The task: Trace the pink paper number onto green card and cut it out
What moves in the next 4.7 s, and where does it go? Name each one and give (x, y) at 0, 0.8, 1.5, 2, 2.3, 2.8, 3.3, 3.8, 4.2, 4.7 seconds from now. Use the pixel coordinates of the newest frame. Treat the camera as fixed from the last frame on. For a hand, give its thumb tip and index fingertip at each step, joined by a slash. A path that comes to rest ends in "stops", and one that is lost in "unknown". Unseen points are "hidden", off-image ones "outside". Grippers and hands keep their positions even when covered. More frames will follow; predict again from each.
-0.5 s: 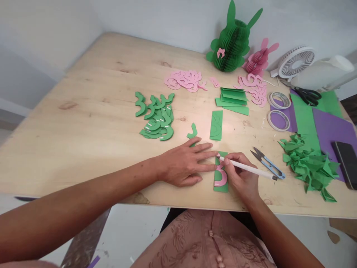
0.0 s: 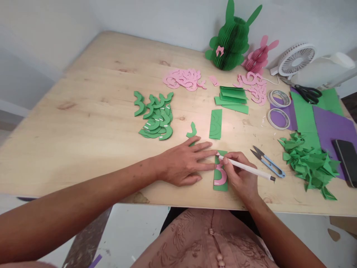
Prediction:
white pen: (246, 167) (247, 172) (245, 170) (245, 171) (246, 171) (248, 173) (249, 176) (250, 179) (251, 180) (248, 184)
right hand: (224, 160)/(223, 160) (225, 162)/(224, 162) (224, 162)/(222, 162) (224, 161)/(223, 162) (224, 162)/(223, 162) (226, 163)/(226, 164) (227, 166)/(226, 167) (228, 167)/(227, 168) (228, 168)/(228, 169) (230, 168)/(225, 161)

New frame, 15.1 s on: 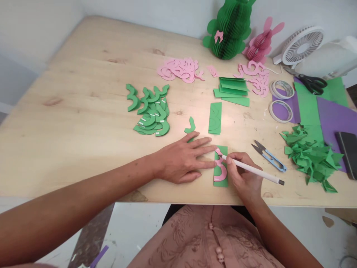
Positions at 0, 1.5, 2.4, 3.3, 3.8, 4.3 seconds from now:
white pen: (252, 169) (245, 211) stops
right hand: (227, 159)/(227, 161) (230, 185)/(224, 179) stops

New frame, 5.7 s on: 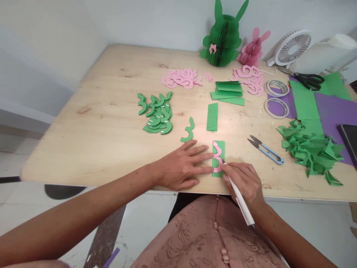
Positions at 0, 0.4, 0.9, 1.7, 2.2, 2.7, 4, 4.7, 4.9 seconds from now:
white pen: (239, 198) (247, 192) (246, 170) (242, 170) (242, 171) (242, 171) (244, 173) (247, 176) (247, 176)
right hand: (226, 175)/(219, 168) (229, 173)/(221, 167) (224, 163)/(222, 162) (221, 164)/(220, 162) (221, 164)/(220, 162) (221, 164)/(220, 163) (224, 165)/(223, 164) (226, 167)/(225, 166) (227, 167)/(225, 167)

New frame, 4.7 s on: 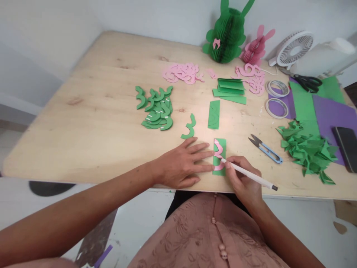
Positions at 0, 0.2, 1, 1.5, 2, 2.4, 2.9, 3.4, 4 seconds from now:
white pen: (248, 174) (249, 175) (249, 180) (249, 181) (250, 185) (250, 186) (250, 187) (249, 189) (244, 194)
right hand: (227, 165)/(226, 164) (228, 165)/(227, 165) (229, 168)/(227, 167) (229, 169)/(227, 168) (229, 170)/(228, 170) (229, 172)/(228, 172) (229, 172)/(227, 172) (231, 172)/(225, 166) (229, 172)/(223, 167)

